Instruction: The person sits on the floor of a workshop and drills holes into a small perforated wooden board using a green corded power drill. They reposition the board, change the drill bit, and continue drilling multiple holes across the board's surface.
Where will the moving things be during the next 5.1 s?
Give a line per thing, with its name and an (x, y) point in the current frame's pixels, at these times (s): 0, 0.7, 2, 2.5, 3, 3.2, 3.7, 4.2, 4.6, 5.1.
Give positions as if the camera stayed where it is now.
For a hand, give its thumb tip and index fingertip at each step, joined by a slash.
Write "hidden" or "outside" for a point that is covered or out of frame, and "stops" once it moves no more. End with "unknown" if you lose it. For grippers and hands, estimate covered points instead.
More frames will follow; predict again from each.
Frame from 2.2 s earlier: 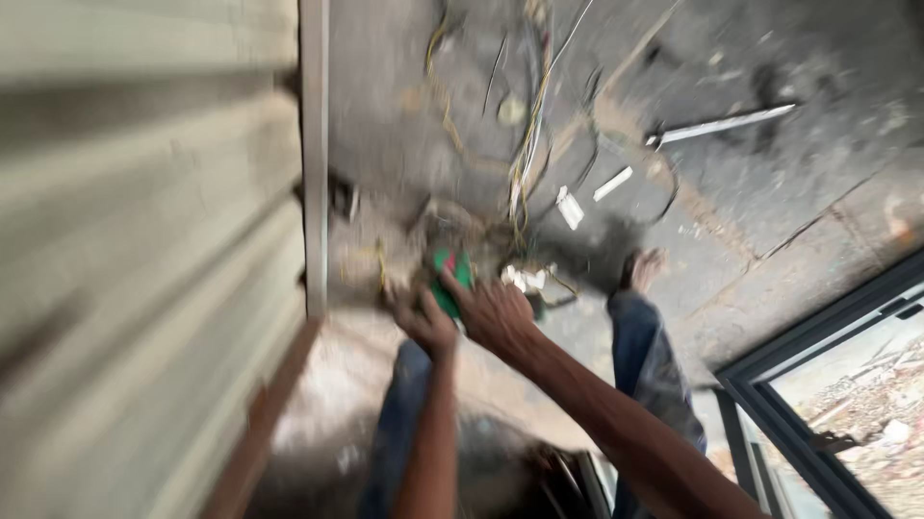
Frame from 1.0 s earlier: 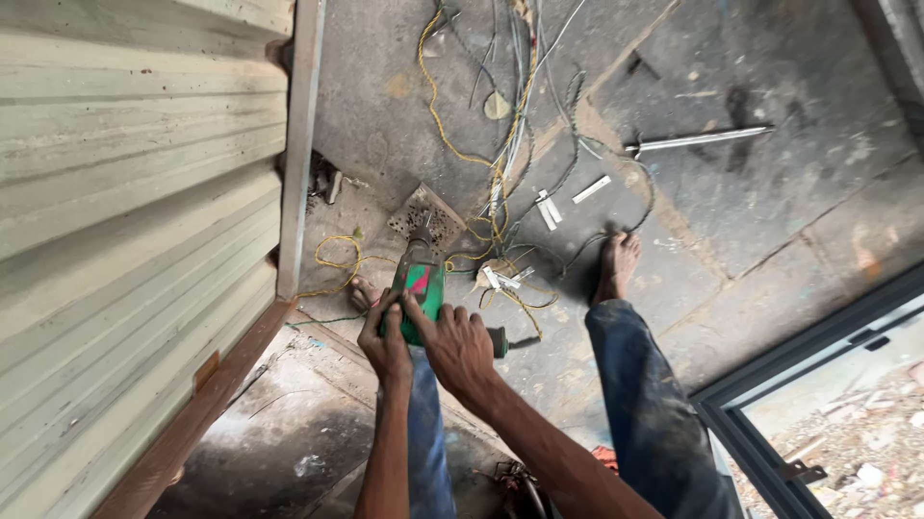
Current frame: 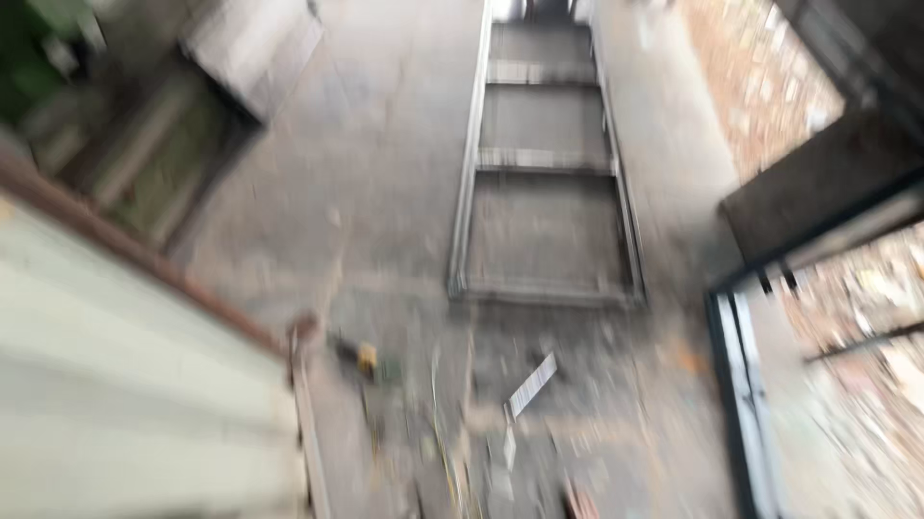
left hand: outside/(424, 488) outside outside outside outside outside outside outside outside outside
right hand: outside/(506, 479) outside outside outside outside outside outside outside outside outside

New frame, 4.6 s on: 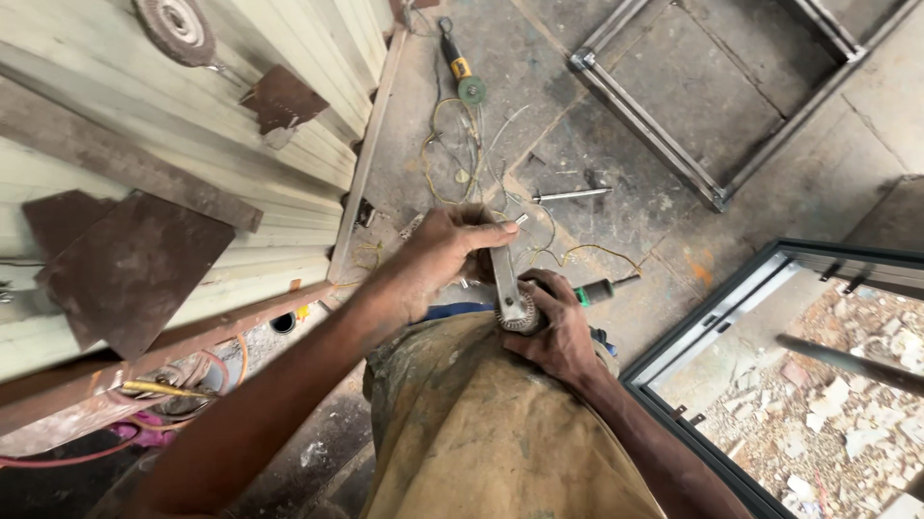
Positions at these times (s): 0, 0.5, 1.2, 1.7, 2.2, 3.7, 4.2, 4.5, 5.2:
green corded power drill: (523, 316) (529, 306) (521, 310) (524, 312) (530, 312) (535, 349) (541, 350) (496, 358) (444, 350)
short flat metal strip: (505, 280) (499, 295) (490, 308) (498, 311) (510, 308) (496, 228) (518, 226) stops
left hand: (511, 235)/(506, 244) (456, 296)/(460, 298) (483, 330)/(494, 351) (493, 324)/(483, 358) (508, 327)/(498, 362) (514, 223)/(505, 230) (507, 250)/(500, 256) (489, 361)/(481, 361) (456, 344)/(442, 348)
right hand: (505, 340)/(513, 286) (508, 326)/(517, 281) (508, 334)/(518, 283) (509, 339)/(519, 283) (510, 335)/(518, 287) (526, 340)/(534, 333) (514, 337)/(518, 337) (501, 334)/(504, 332) (475, 295)/(481, 301)

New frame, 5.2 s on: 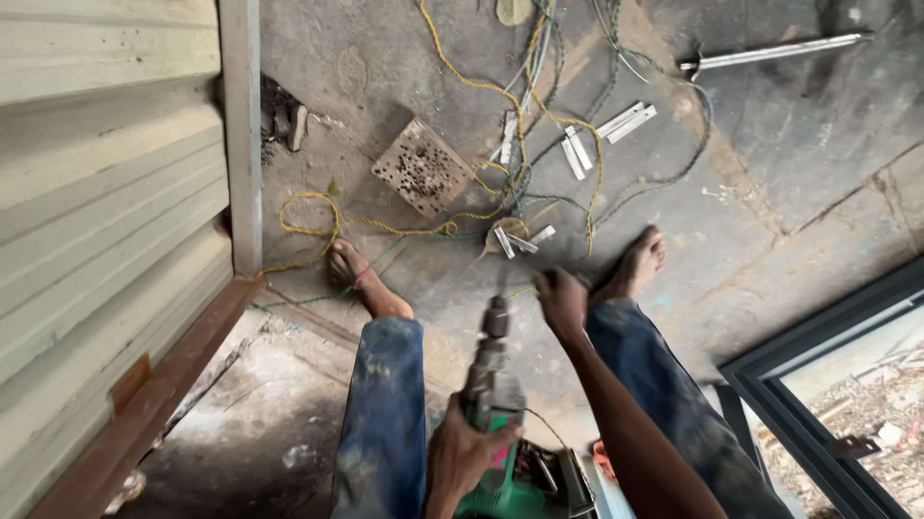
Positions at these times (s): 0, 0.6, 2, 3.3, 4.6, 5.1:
green corded power drill: (492, 425) (446, 418) (433, 406) (382, 366) (408, 310) (438, 290)
short flat metal strip: (504, 242) (504, 252) (430, 161) (430, 170) stops
left hand: (519, 428)/(483, 402) (476, 409)/(433, 395) (463, 396)/(415, 382) (381, 329)/(407, 336) (418, 282)/(425, 315) (448, 254)/(438, 277)
right hand: (530, 270)/(540, 275) (494, 238)/(493, 235) (425, 168)/(437, 164) (419, 421)/(405, 343) (441, 386)/(436, 298) (467, 385)/(466, 275)

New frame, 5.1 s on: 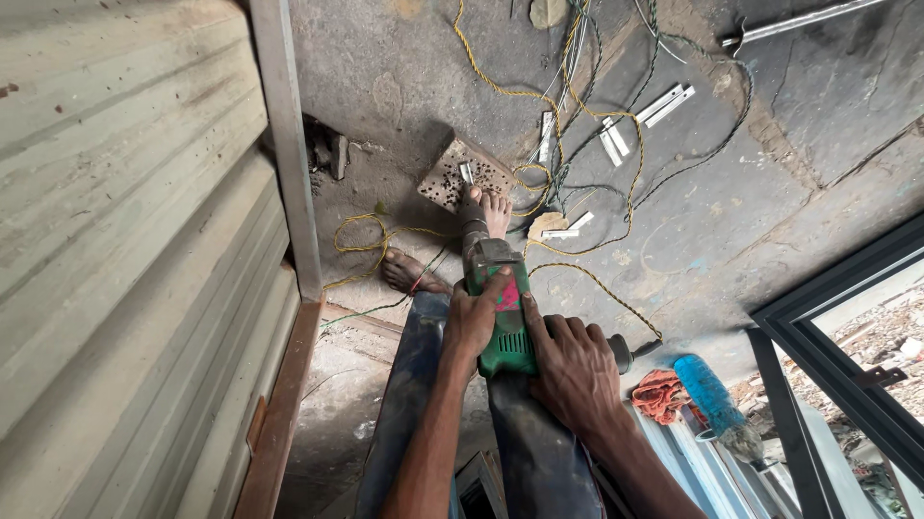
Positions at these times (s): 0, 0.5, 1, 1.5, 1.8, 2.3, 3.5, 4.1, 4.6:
green corded power drill: (498, 303) (502, 295) (492, 278) (503, 270) (500, 267) (498, 256) (503, 249) (507, 244) (508, 243)
left hand: (505, 270)/(491, 284) (509, 266)/(482, 286) (507, 289)/(457, 269) (504, 290)/(490, 274) (494, 289)/(486, 272) (492, 281)/(486, 263) (502, 269)/(494, 252) (508, 263)/(500, 244) (510, 263)/(503, 243)
right hand: (537, 386)/(526, 290) (542, 377)/(532, 285) (520, 353)/(527, 265) (520, 332)/(535, 261) (525, 325)/(527, 261) (527, 321)/(527, 252) (531, 315)/(534, 242) (520, 315)/(538, 237) (525, 317)/(540, 238)

